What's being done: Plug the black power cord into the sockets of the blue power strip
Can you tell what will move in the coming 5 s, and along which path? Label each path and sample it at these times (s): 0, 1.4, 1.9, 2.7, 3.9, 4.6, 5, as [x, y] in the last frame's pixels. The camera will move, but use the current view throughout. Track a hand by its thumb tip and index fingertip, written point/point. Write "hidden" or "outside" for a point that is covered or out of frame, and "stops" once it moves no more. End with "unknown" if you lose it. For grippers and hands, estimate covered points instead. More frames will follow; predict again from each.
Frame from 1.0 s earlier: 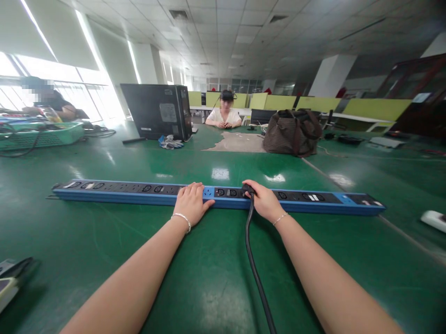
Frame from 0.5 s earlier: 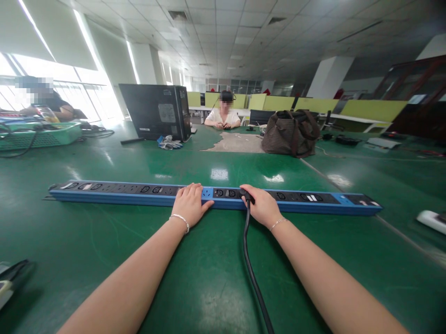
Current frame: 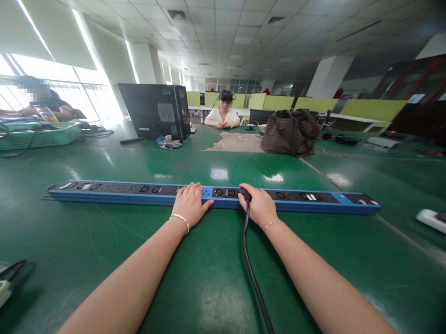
black power cord: [246, 250] [244, 252] [246, 252] [304, 250] [325, 258] [322, 257] [312, 259]
right hand: [241, 195]/[239, 186] [241, 194]/[240, 186] [241, 192]/[239, 186] [288, 179]/[280, 178] [298, 189]/[293, 185] [297, 191]/[292, 187] [294, 194]/[289, 189]

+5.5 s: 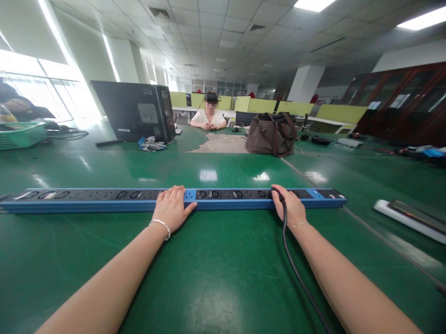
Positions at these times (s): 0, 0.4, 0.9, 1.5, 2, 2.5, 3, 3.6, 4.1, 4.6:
black power cord: [286, 250] [288, 248] [288, 248] [290, 249] [291, 248] [323, 249] [334, 246] [333, 248] [332, 251] [328, 245]
right hand: [274, 193]/[271, 186] [275, 192]/[272, 186] [272, 192]/[272, 186] [273, 192]/[272, 187] [274, 190]/[272, 187] [305, 186]/[298, 183] [310, 186]/[304, 186] [305, 190]/[302, 186] stops

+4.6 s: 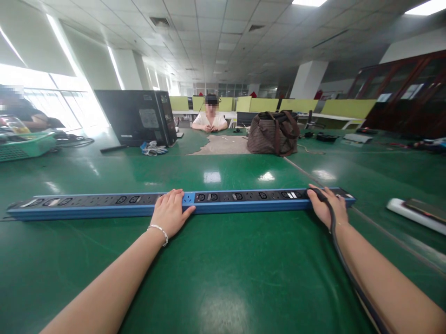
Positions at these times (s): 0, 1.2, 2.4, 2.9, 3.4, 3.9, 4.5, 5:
black power cord: [338, 249] hidden [361, 252] [355, 253] [354, 252] [351, 249] [360, 249] [349, 251]

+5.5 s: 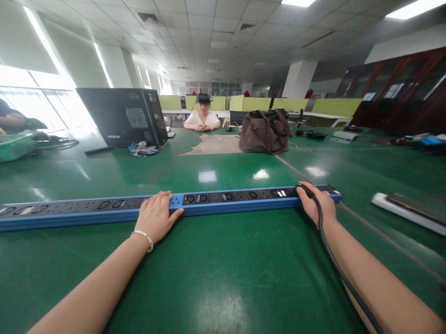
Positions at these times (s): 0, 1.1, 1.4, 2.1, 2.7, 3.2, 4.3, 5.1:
black power cord: [328, 248] [325, 244] [323, 243] [326, 244] [297, 246] [292, 247] [287, 249] [290, 251]
right hand: [299, 189]/[299, 184] [298, 190]/[298, 185] [299, 189]/[299, 185] [300, 188]/[299, 188] [265, 186]/[265, 179] [266, 187]/[264, 182] [265, 193]/[263, 185] [265, 194]/[265, 186]

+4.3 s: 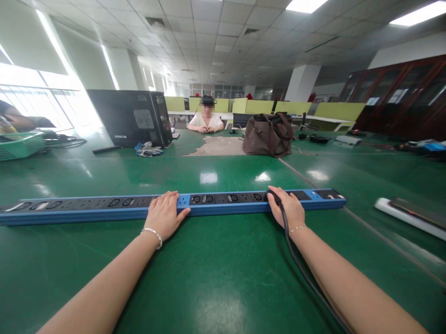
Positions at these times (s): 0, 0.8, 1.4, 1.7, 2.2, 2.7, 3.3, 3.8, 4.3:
black power cord: [291, 250] [294, 252] [292, 252] [292, 253] [311, 250] [257, 256] [242, 256] [231, 256] [230, 257]
right hand: [269, 195]/[267, 188] [270, 196]/[269, 188] [269, 195]/[270, 189] [269, 195]/[269, 189] [288, 187]/[281, 186] [232, 193]/[231, 186] [222, 191]/[223, 187] stops

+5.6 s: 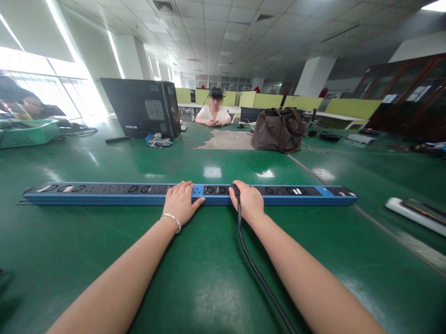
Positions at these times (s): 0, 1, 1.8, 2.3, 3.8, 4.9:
black power cord: [245, 249] [242, 242] [242, 241] [239, 235] [177, 242] [185, 248]
left hand: [202, 197]/[193, 185] [202, 197]/[193, 185] [202, 197]/[193, 185] [204, 197]/[196, 183] [193, 187]/[197, 178] [194, 191]/[200, 185]
right hand: [231, 189]/[231, 186] [231, 188]/[233, 184] [230, 188]/[232, 185] [229, 186]/[232, 177] [230, 189]/[228, 181] [230, 192]/[225, 185]

